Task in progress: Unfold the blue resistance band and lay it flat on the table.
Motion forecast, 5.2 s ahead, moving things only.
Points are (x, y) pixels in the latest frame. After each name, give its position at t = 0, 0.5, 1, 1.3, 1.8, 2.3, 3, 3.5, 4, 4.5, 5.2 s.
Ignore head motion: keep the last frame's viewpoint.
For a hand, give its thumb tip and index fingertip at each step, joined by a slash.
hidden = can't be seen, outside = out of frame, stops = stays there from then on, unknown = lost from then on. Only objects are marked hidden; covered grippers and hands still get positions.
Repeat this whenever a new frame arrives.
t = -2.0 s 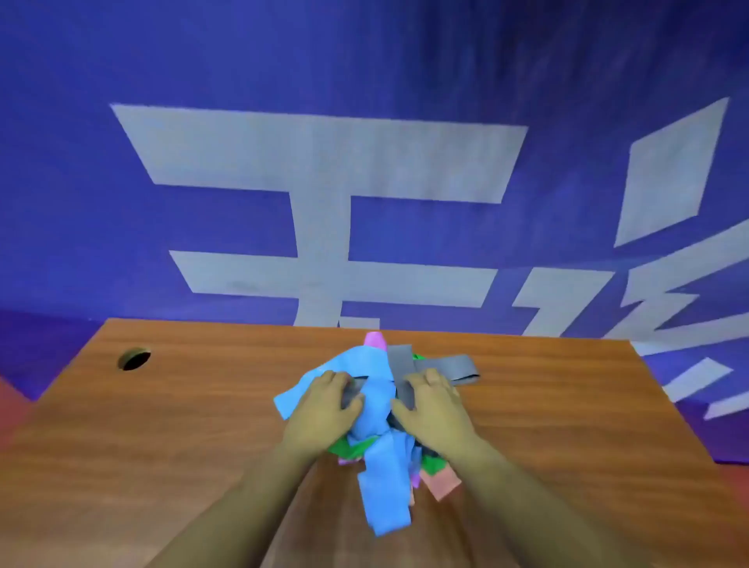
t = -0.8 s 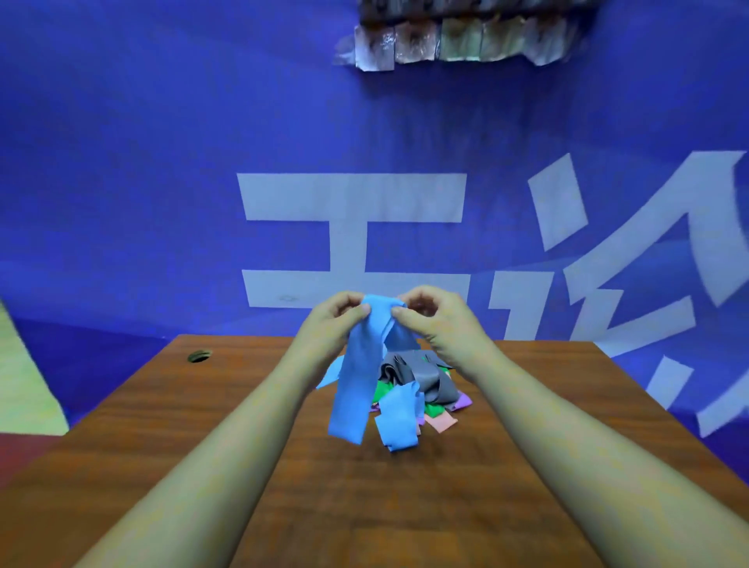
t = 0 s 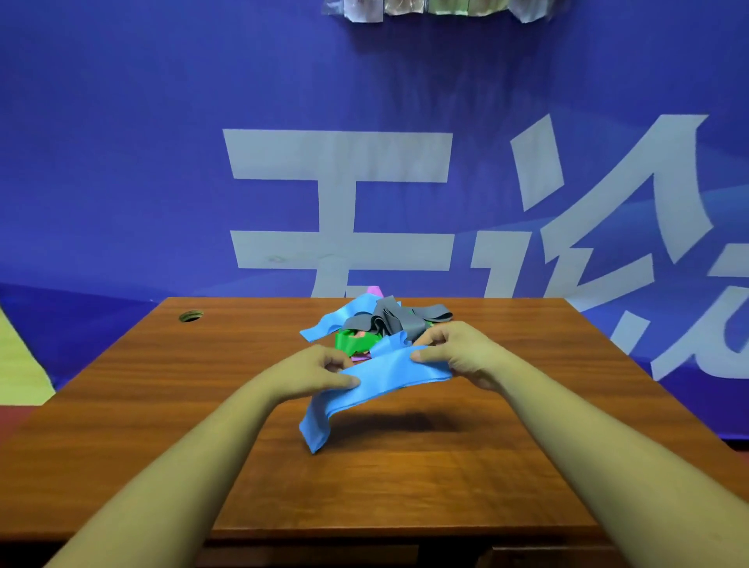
blue resistance band: (372, 377) (379, 398) (371, 412) (367, 412) (378, 414) stops
blue resistance band: (392, 344) (392, 344) (392, 344) (392, 344) (389, 358) (392, 344) (392, 326) (407, 370) (402, 374) (403, 356) (391, 387)
left hand: (359, 381)/(353, 384) (308, 405)/(305, 406) (293, 405)/(288, 405) (291, 408)/(289, 399) (373, 374)/(370, 375) (376, 328)/(377, 325) (378, 308)/(368, 344) (389, 304)/(383, 289) (403, 307)/(399, 296) (411, 357)/(413, 346) (318, 403)/(320, 395)
right hand: (412, 358)/(415, 357) (445, 386)/(448, 386) (449, 395)/(447, 386) (447, 399)/(441, 388) (398, 381)/(405, 376) (398, 329)/(401, 329) (416, 274)/(416, 280) (429, 306)/(438, 315) (414, 306)/(412, 308) (421, 285)/(421, 288) (466, 357)/(471, 357)

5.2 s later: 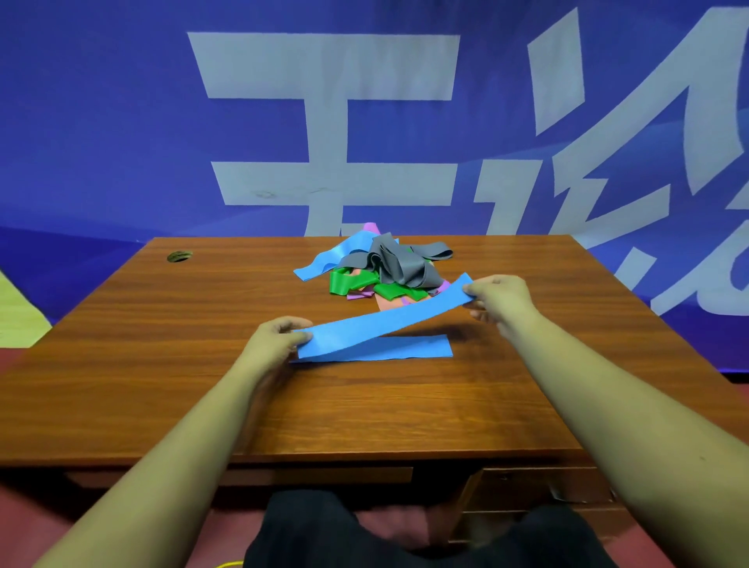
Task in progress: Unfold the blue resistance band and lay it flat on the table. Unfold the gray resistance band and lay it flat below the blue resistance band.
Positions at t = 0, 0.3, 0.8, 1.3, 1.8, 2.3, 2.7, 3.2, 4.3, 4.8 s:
blue resistance band: (386, 322) (376, 346) stops
gray resistance band: (396, 259) (396, 259) (396, 259) (396, 259) (397, 239) (403, 200) (395, 216) (395, 247) (367, 297) (383, 336)
left hand: (311, 339)/(313, 331) (302, 338)/(296, 330) (288, 347)/(296, 345) (334, 292)/(335, 288) (385, 260)/(386, 248) (381, 218)/(382, 217) (376, 208)/(381, 203) (383, 185)/(396, 172) (383, 270)/(390, 277) (335, 376)/(311, 383)
right hand: (465, 291)/(470, 290) (452, 329)/(454, 330) (449, 337)/(455, 334) (419, 294)/(422, 285) (410, 268)/(418, 260) (416, 202)/(425, 204) (415, 242)/(420, 228) (391, 199)/(390, 195) (393, 218)/(398, 226) (445, 267)/(451, 267)

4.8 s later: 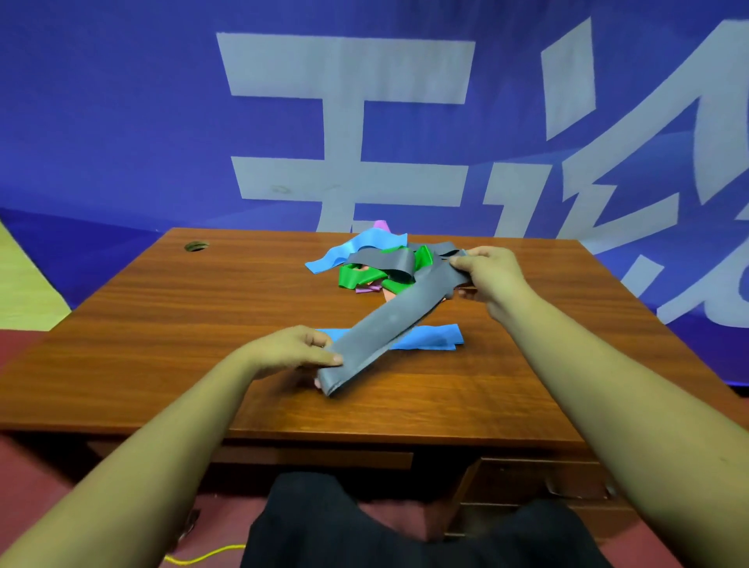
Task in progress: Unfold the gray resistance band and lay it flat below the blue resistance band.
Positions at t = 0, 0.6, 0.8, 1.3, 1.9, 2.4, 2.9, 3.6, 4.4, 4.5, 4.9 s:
gray resistance band: (391, 322) (377, 365) (375, 364) (377, 371) stops
gray resistance band: (385, 260) (385, 260) (385, 260) (385, 260) (393, 251) (400, 232) (400, 215) (391, 314) (381, 358) (381, 359) (378, 364)
left hand: (344, 360)/(321, 366) (301, 352)/(289, 346) (297, 354)/(294, 354) (326, 311)/(326, 311) (381, 259)/(379, 243) (385, 237)/(382, 234) (387, 216)/(392, 218) (340, 315)/(331, 323) (297, 349)/(297, 346) (295, 355)/(300, 347) (294, 360)/(296, 346)
right hand: (452, 261)/(458, 262) (450, 352)/(457, 356) (448, 350)/(455, 350) (440, 311)/(443, 309) (402, 259)/(412, 272) (413, 241)/(416, 238) (428, 210)/(437, 199) (432, 306)/(455, 303) (459, 350)/(454, 344) (457, 350)/(458, 341) (464, 358)/(458, 341)

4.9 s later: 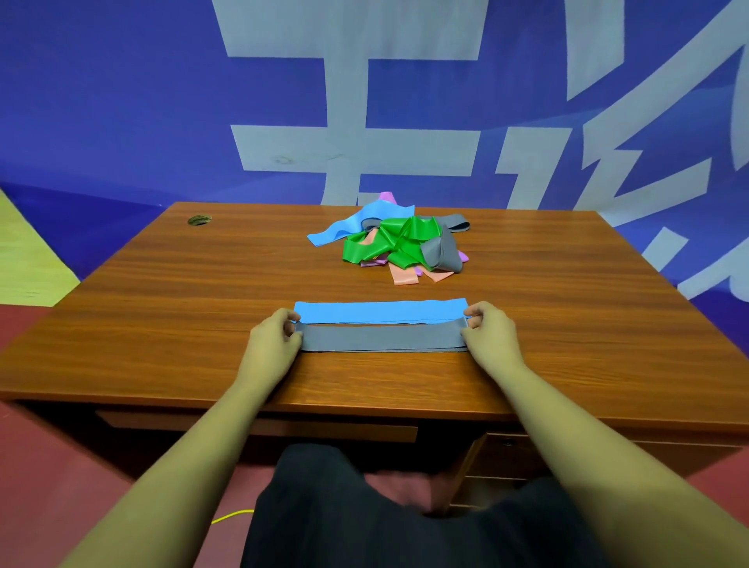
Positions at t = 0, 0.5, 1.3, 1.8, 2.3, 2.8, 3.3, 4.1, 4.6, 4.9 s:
gray resistance band: (441, 253) (441, 253) (445, 245) (462, 204) (467, 222) (418, 224) (387, 255) (384, 332) (379, 337) (386, 337)
left hand: (296, 333)/(298, 319) (304, 319)/(306, 306) (406, 266)/(409, 251) (420, 193)/(426, 193) (441, 196)/(439, 190) (377, 171)/(386, 171) (311, 230)/(320, 229) (303, 326)/(299, 321) (305, 329)/(300, 316) (308, 319)/(304, 307)
right hand: (471, 332)/(465, 315) (463, 314)/(460, 303) (457, 248)/(465, 253) (463, 180)/(462, 187) (450, 200)/(454, 211) (437, 267)/(425, 262) (449, 280)/(445, 275) (455, 317)/(465, 307) (456, 331)/(462, 318) (462, 324)/(467, 309)

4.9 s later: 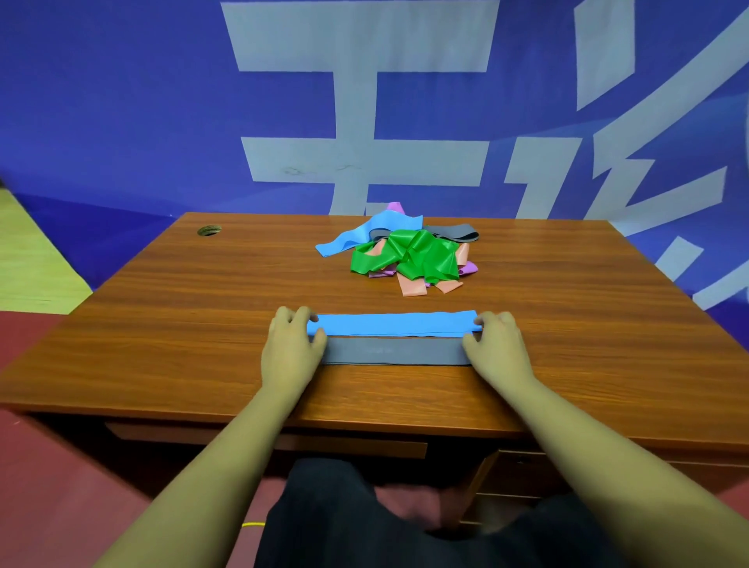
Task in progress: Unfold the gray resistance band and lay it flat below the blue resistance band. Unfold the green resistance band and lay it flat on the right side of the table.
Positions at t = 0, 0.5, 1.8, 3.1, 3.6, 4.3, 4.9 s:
green resistance band: (424, 256) (424, 256) (416, 224) (439, 231) (491, 278) (596, 326) (606, 320)
left hand: (317, 331)/(313, 319) (388, 262)/(385, 251) (434, 169)/(427, 168) (441, 229)/(447, 228) (424, 308)/(422, 311) (494, 315)/(497, 310) (505, 307)/(493, 301)
right hand: (472, 337)/(478, 322) (452, 269)/(458, 262) (450, 147)/(445, 141) (443, 153)/(441, 161) (571, 220)/(575, 224) (673, 315)/(678, 318) (667, 319)/(679, 312)

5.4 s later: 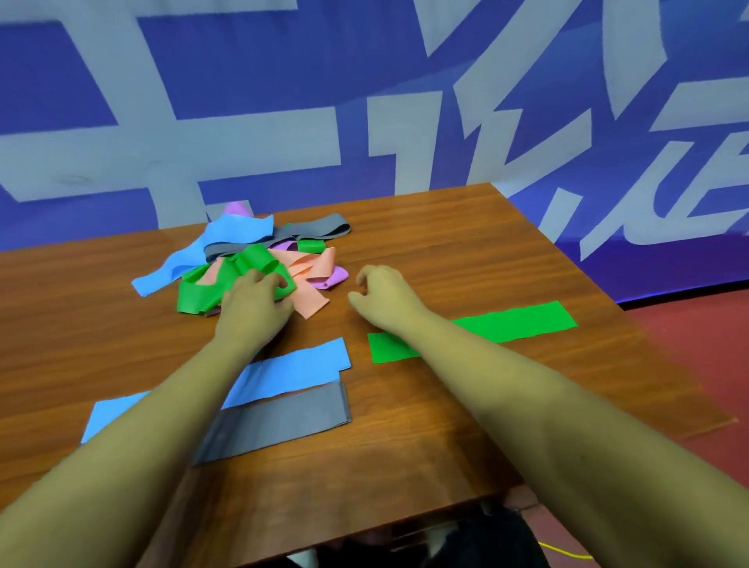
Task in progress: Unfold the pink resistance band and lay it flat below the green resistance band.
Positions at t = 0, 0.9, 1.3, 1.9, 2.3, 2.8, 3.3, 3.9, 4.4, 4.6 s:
green resistance band: (232, 278) (224, 267) (200, 318) stops
pink resistance band: (304, 267) (271, 255) (221, 236) (237, 234) (246, 269) (344, 320) (441, 379) (484, 388) (477, 386) (477, 386)
left hand: (287, 302)/(279, 287) (255, 291)/(246, 283) (226, 178)/(238, 172) (260, 167)/(260, 197) (268, 206)/(275, 227) (304, 398)/(310, 377) (334, 396)/(338, 387) (380, 385)/(386, 379) (363, 358)/(365, 356) (298, 337)/(299, 331)
right hand: (354, 293)/(360, 286) (301, 236)/(295, 235) (264, 154)/(243, 125) (267, 151)/(271, 134) (304, 175)/(311, 168) (445, 173)/(447, 185) (557, 317)/(560, 331) (577, 339)/(582, 348) (513, 330)/(517, 314) (406, 324)/(412, 311)

